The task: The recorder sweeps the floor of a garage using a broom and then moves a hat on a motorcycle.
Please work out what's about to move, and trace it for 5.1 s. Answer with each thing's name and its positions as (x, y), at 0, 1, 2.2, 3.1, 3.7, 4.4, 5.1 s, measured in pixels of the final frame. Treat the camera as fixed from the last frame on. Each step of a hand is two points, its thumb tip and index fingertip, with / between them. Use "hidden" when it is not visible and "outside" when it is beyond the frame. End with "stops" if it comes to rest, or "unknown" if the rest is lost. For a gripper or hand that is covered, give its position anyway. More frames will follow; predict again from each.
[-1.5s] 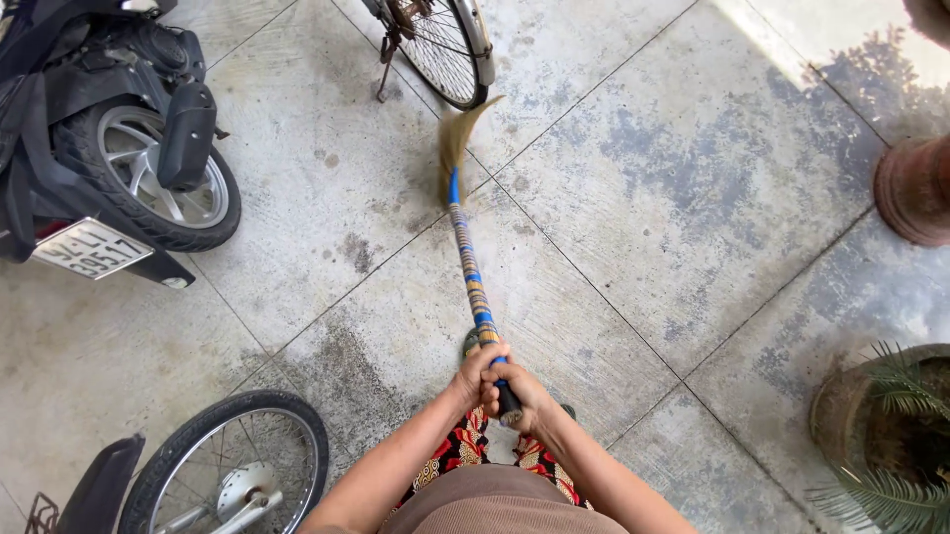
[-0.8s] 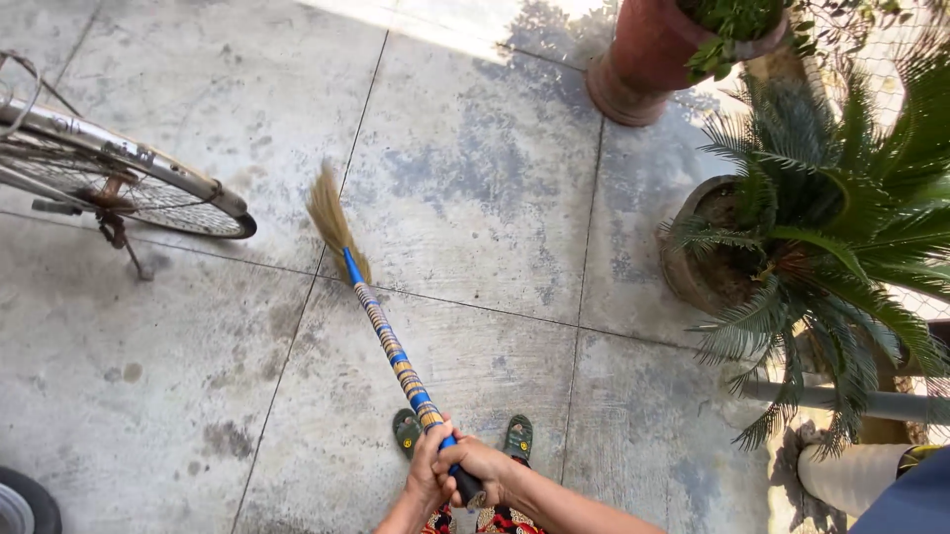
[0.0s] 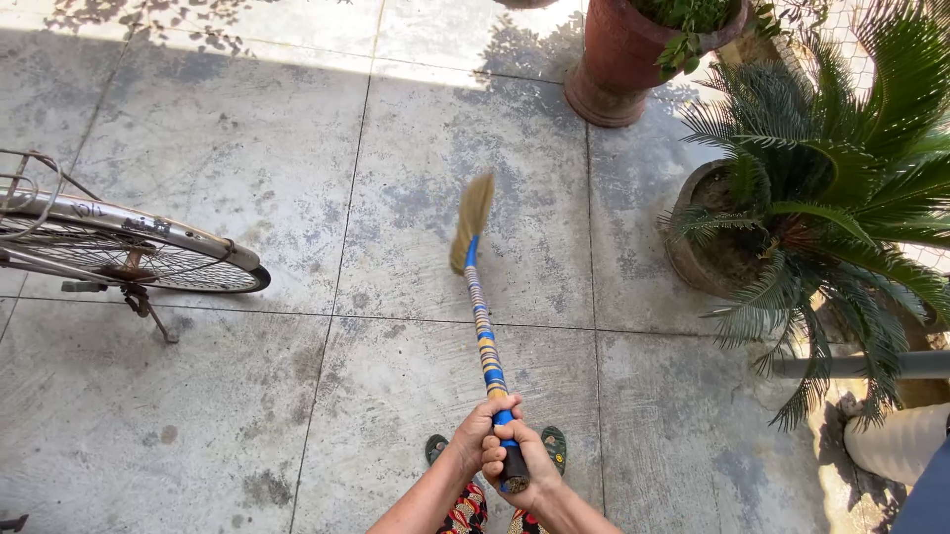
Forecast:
grass broom with blue striped handle: (479, 307) (529, 347) (627, 335) (606, 282) (654, 190) (635, 153) (573, 129)
left hand: (509, 398)/(515, 400) (558, 431)/(557, 444) (611, 403)/(610, 414) (593, 337)/(594, 344) (656, 272)/(657, 285) (641, 218)/(639, 229) (584, 167)/(584, 178)
right hand: (501, 431)/(497, 436) (554, 450)/(553, 454) (596, 411)/(600, 414) (586, 341)/(591, 342) (681, 265)/(693, 271) (655, 206)/(659, 208) (578, 157)/(586, 160)

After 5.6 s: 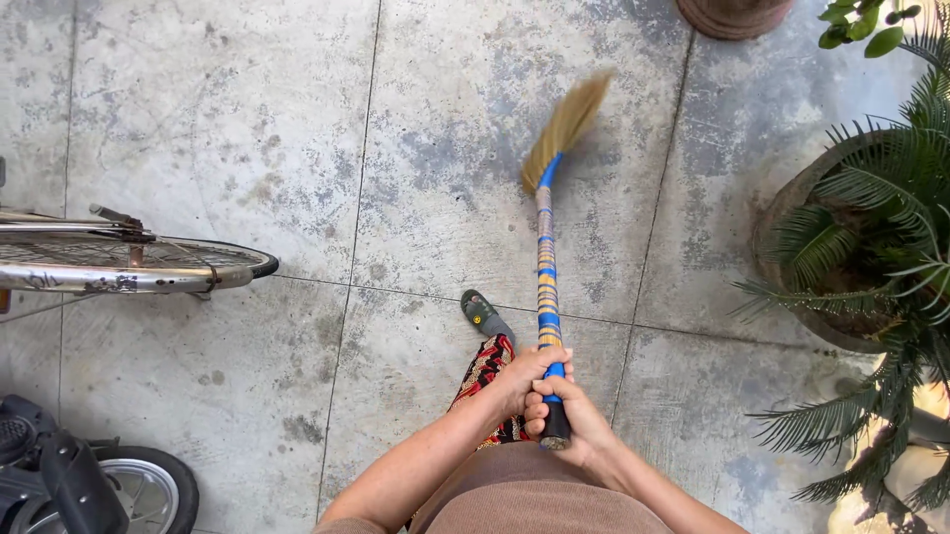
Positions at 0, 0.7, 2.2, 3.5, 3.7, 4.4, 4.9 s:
grass broom with blue striped handle: (546, 252) (456, 180) (472, 220) (397, 128) (363, 110) (427, 48) (271, 206)
left hand: (568, 346)/(568, 359) (513, 288)/(514, 293) (565, 184)/(577, 189) (492, 163)/(509, 168) (487, 161)/(496, 171) (511, 93)/(525, 102) (374, 189)/(386, 204)
right hand: (536, 387)/(542, 390) (495, 319)/(499, 325) (576, 204)/(580, 203) (498, 206)/(503, 200) (508, 217)/(509, 212) (495, 136)/(502, 130) (381, 213)/(384, 209)

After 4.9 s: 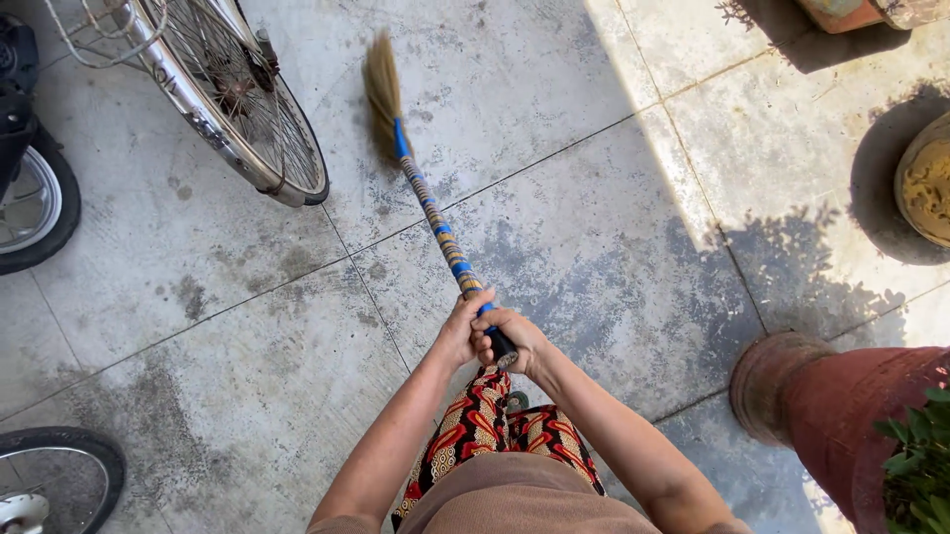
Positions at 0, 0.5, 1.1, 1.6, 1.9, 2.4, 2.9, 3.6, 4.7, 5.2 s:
grass broom with blue striped handle: (429, 208) (554, 186) (626, 207) (739, 204) (720, 234) (824, 251) (829, 297) (453, 330) (58, 445) outside
left hand: (490, 293)/(480, 299) (578, 252)/(564, 267) (658, 279)/(616, 265) (736, 297)/(693, 274) (754, 320)/(698, 302) (823, 355)/(771, 328) (830, 375)/(817, 368) (528, 362)/(531, 380) (114, 379)/(130, 397) (48, 416)/(62, 411)
right hand: (476, 324)/(480, 318) (556, 270)/(556, 271) (648, 300)/(647, 301) (705, 319)/(706, 319) (758, 335)/(756, 336) (796, 373)/(796, 376) (788, 383)/(785, 381) (530, 392)/(539, 403) unknown

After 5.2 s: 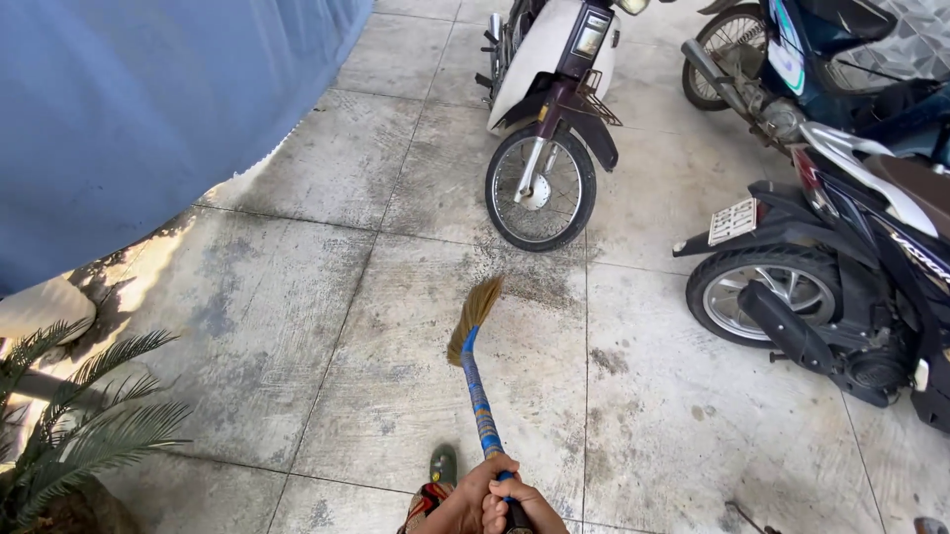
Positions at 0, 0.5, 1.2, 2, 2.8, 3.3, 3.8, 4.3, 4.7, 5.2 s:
grass broom with blue striped handle: (478, 393) (417, 276) (362, 132) (356, 12) outside outside outside outside outside outside
left hand: (508, 465)/(506, 477) (450, 312)/(449, 318) (399, 165)/(398, 169) (377, 51)/(377, 57) (398, 9)/(402, 13) outside outside outside outside outside
right hand: (495, 488)/(494, 482) (434, 326)/(434, 326) (384, 157)/(387, 158) (357, 34)/(357, 36) (384, 2)/(385, 6) unknown

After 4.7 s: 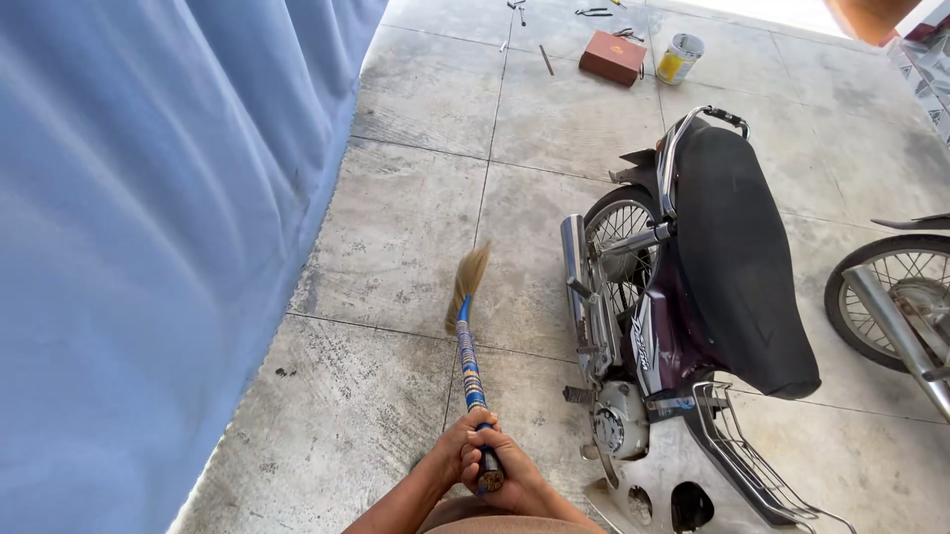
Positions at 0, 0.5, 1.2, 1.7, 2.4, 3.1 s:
grass broom with blue striped handle: (468, 356) (470, 251) (512, 158) (548, 116) (569, 68) (612, 91)
left hand: (490, 417)/(491, 423) (486, 306)/(488, 313) (521, 203)/(524, 208) (547, 153)/(548, 156) (562, 104)/(562, 108) (600, 121)/(602, 124)
right hand: (471, 438)/(479, 430) (469, 309)/(470, 308) (516, 194)/(518, 194) (541, 130)/(542, 132) (561, 72)/(561, 74) (609, 78)/(611, 85)

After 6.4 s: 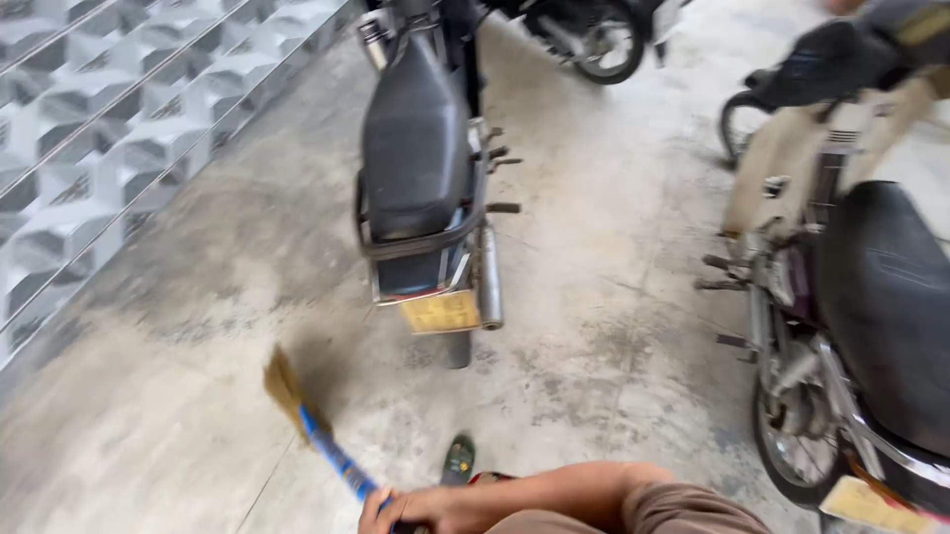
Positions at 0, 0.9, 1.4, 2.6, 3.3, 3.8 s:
grass broom with blue striped handle: (335, 457) (378, 303) (337, 250) (382, 229) hidden hidden
left hand: (389, 486)/(397, 482) (389, 271)/(402, 281) (369, 237)/(395, 246) (493, 271)/(502, 260) (681, 300)/(686, 294) (748, 230)/(749, 228)
right hand: (388, 523)/(396, 513) (407, 255)/(408, 268) (370, 212)/(392, 216) (491, 271)/(497, 257) (682, 305)/(684, 292) (761, 222)/(766, 205)

